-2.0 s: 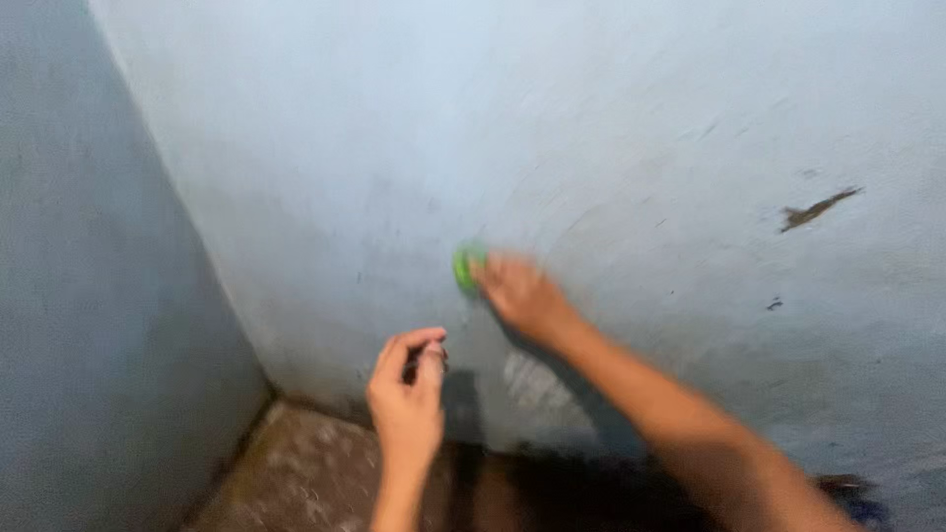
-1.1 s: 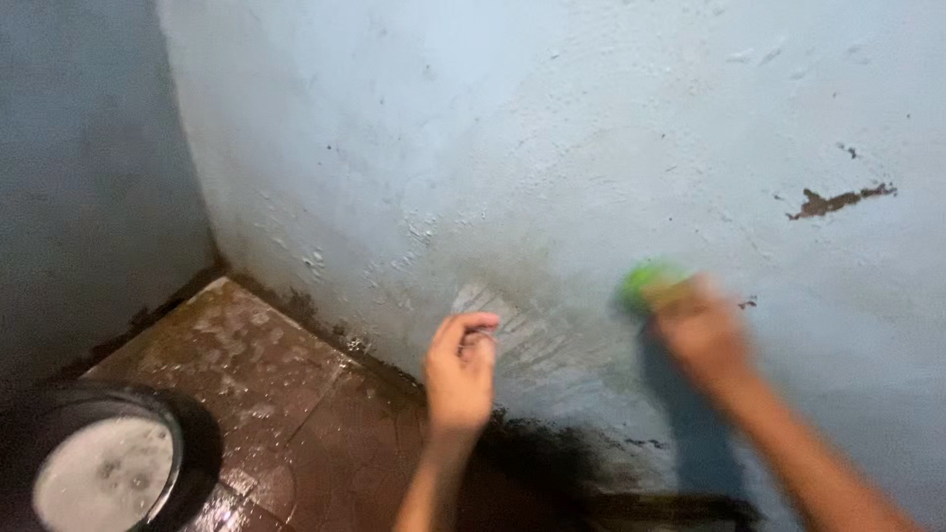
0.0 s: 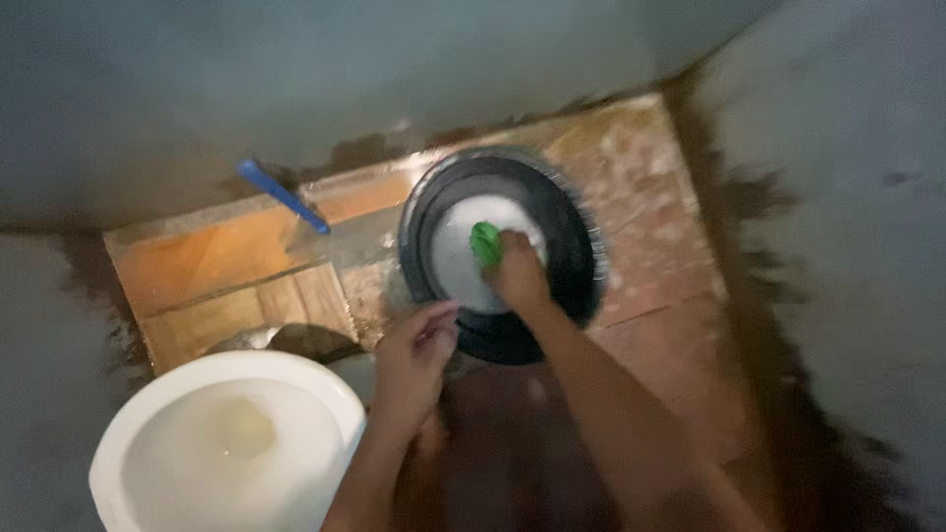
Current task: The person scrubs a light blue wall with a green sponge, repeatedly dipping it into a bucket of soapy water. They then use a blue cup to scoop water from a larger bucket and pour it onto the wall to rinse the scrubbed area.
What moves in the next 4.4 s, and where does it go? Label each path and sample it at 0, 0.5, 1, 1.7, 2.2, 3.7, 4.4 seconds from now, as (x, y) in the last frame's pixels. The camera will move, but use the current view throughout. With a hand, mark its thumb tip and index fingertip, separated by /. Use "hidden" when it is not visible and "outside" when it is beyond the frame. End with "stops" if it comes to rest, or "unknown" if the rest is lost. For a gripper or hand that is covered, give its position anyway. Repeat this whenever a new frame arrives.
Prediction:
green scrub brush: (486, 245) (479, 254) outside outside outside outside outside
left hand: (446, 333)/(453, 304) (448, 326)/(454, 299) (879, 395)/(891, 379) outside outside outside outside
right hand: (486, 267)/(505, 236) (467, 272)/(483, 237) outside outside outside outside unknown

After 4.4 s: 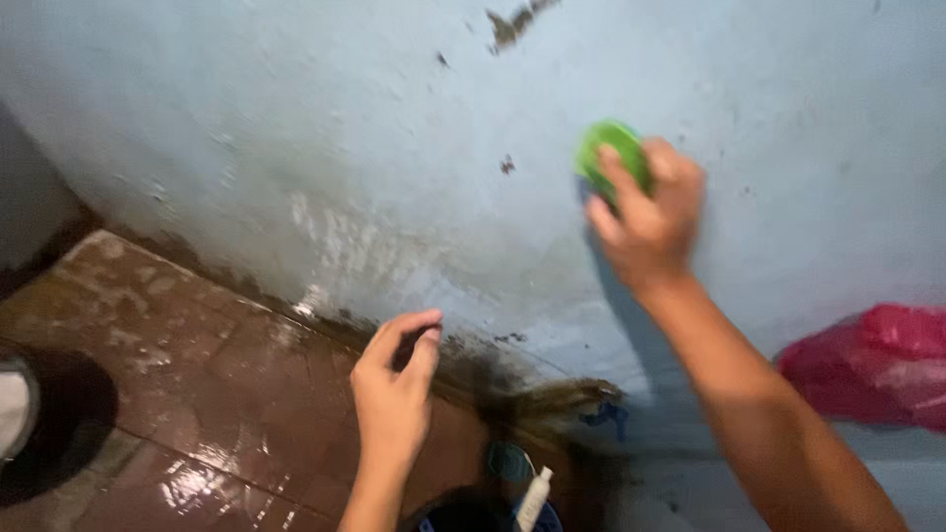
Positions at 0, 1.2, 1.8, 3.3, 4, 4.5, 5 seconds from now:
green scrub brush: (612, 161) (543, 320) outside (56, 430) (193, 320) (290, 234) (279, 152)
left hand: (429, 334)/(434, 319) outside/(296, 515) outside outside (110, 374)/(124, 351) (187, 268)/(195, 252) (178, 257)/(186, 241)
right hand: (616, 200)/(620, 176) (570, 329)/(546, 314) outside (63, 449)/(64, 414) (189, 348)/(190, 304) (294, 252)/(285, 229) (273, 159)/(261, 134)

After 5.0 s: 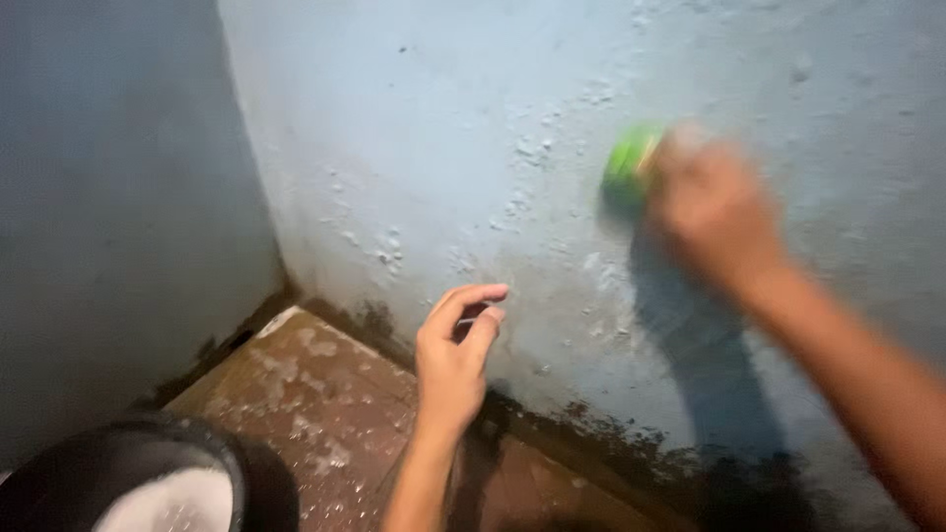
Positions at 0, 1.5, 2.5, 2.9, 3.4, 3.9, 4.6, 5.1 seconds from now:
green scrub brush: (636, 167) (365, 1) (473, 8) (581, 131) (604, 243) (766, 229) (861, 336) outside
left hand: (490, 310)/(497, 290) (379, 357)/(372, 324) (384, 350)/(378, 320) (464, 343)/(466, 317) (504, 360)/(509, 336) (530, 364)/(537, 338) (685, 421)/(690, 398) outside
right hand: (620, 178)/(618, 145) outside (487, 69)/(485, 47) (599, 172)/(605, 175) (618, 248)/(617, 220) (770, 255)/(762, 234) (827, 340)/(837, 325) outside

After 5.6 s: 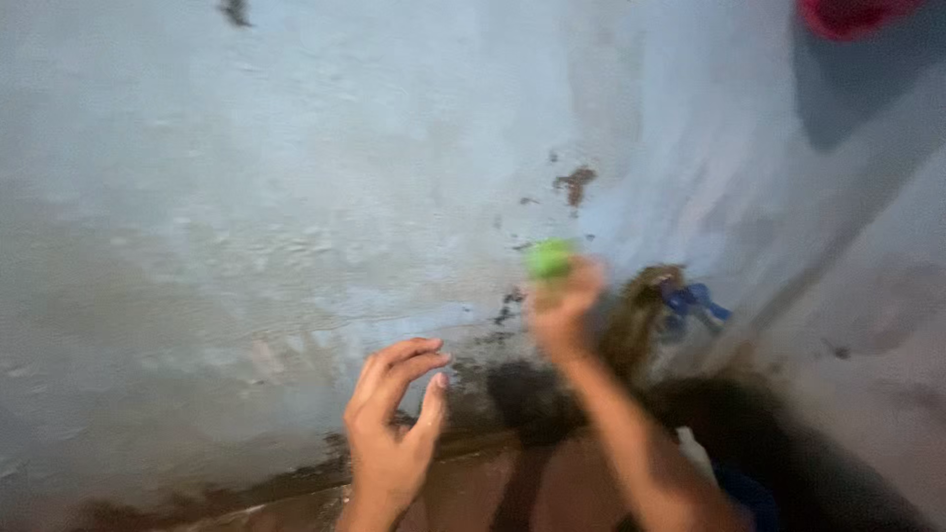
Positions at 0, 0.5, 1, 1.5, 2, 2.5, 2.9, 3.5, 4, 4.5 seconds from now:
green scrub brush: (550, 265) (537, 249) (405, 282) (391, 353) (435, 306) (426, 338) (517, 211) (338, 292) (579, 141) (398, 354)
left hand: (432, 378)/(434, 357) (364, 431)/(364, 411) (328, 455)/(330, 434) (292, 477)/(291, 454) (287, 492)/(287, 471) (282, 498)/(282, 476) (258, 501)/(258, 479) (293, 480)/(289, 462) (362, 452)/(365, 436) (382, 447)/(386, 429)
right hand: (523, 258)/(554, 230) (506, 262)/(538, 238) (403, 303)/(409, 298) (406, 363)/(407, 351) (434, 324)/(457, 284) (430, 352)/(441, 323) (506, 226)/(528, 188) (359, 310)/(336, 289) (560, 181)/(603, 132) (419, 378)/(394, 345)

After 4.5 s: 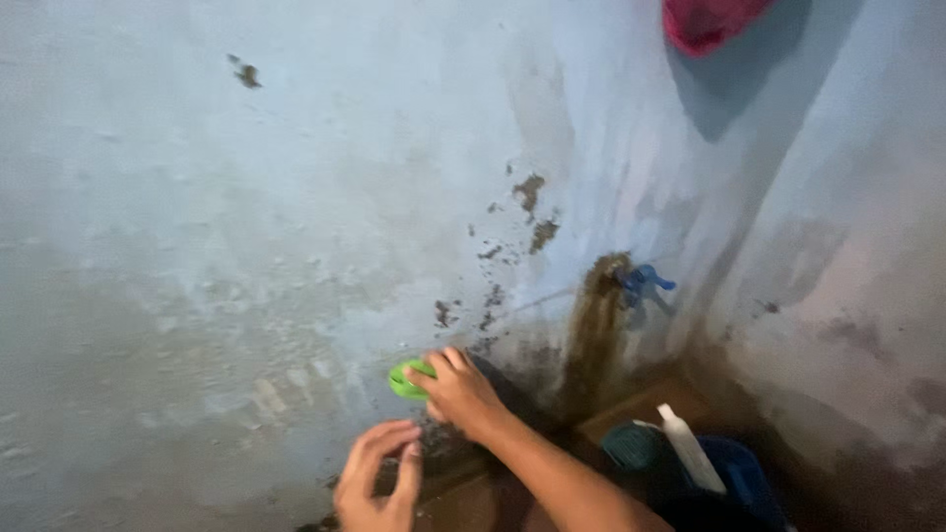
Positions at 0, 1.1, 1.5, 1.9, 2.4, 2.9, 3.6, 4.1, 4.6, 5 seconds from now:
green scrub brush: (412, 380) (322, 318) (340, 347) (350, 357) (364, 366) (452, 371) (465, 383) (411, 441) outside outside
left hand: (411, 450)/(412, 432) (236, 467)/(232, 441) (244, 463)/(240, 441) (243, 463)/(239, 439) (290, 445)/(293, 428) (413, 416)/(420, 404) (438, 424)/(445, 409) (386, 484)/(388, 470) outside outside
right hand: (433, 400)/(408, 371) (346, 349)/(315, 307) (372, 367)/(333, 337) (384, 373)/(347, 348) (388, 394)/(365, 352) (468, 408)/(458, 359) (493, 415)/(471, 370) (433, 469)/(416, 426) outside outside

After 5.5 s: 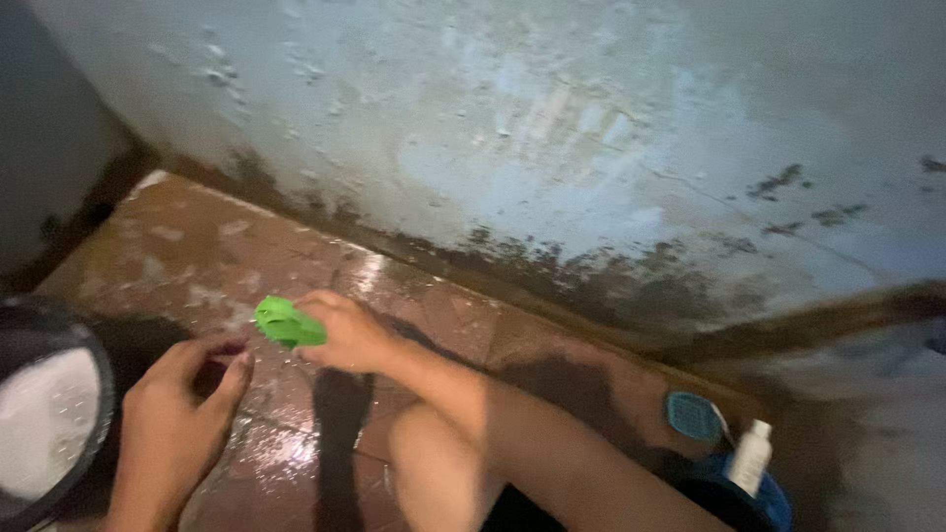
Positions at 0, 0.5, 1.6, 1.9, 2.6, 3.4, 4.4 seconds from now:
green scrub brush: (290, 324) (319, 340) (56, 458) (48, 427) (238, 273) (523, 40) (636, 41)
left hand: (242, 366)/(233, 344) (320, 306)/(307, 290) outside outside (36, 527)/outside (343, 313)/(347, 294) (377, 191)/(383, 175)
right hand: (301, 356)/(294, 312) (330, 376)/(331, 335) (82, 485)/(59, 439) (80, 440)/(56, 407) (185, 424)/(189, 403) (541, 54)/(546, 47) (615, 85)/(634, 25)

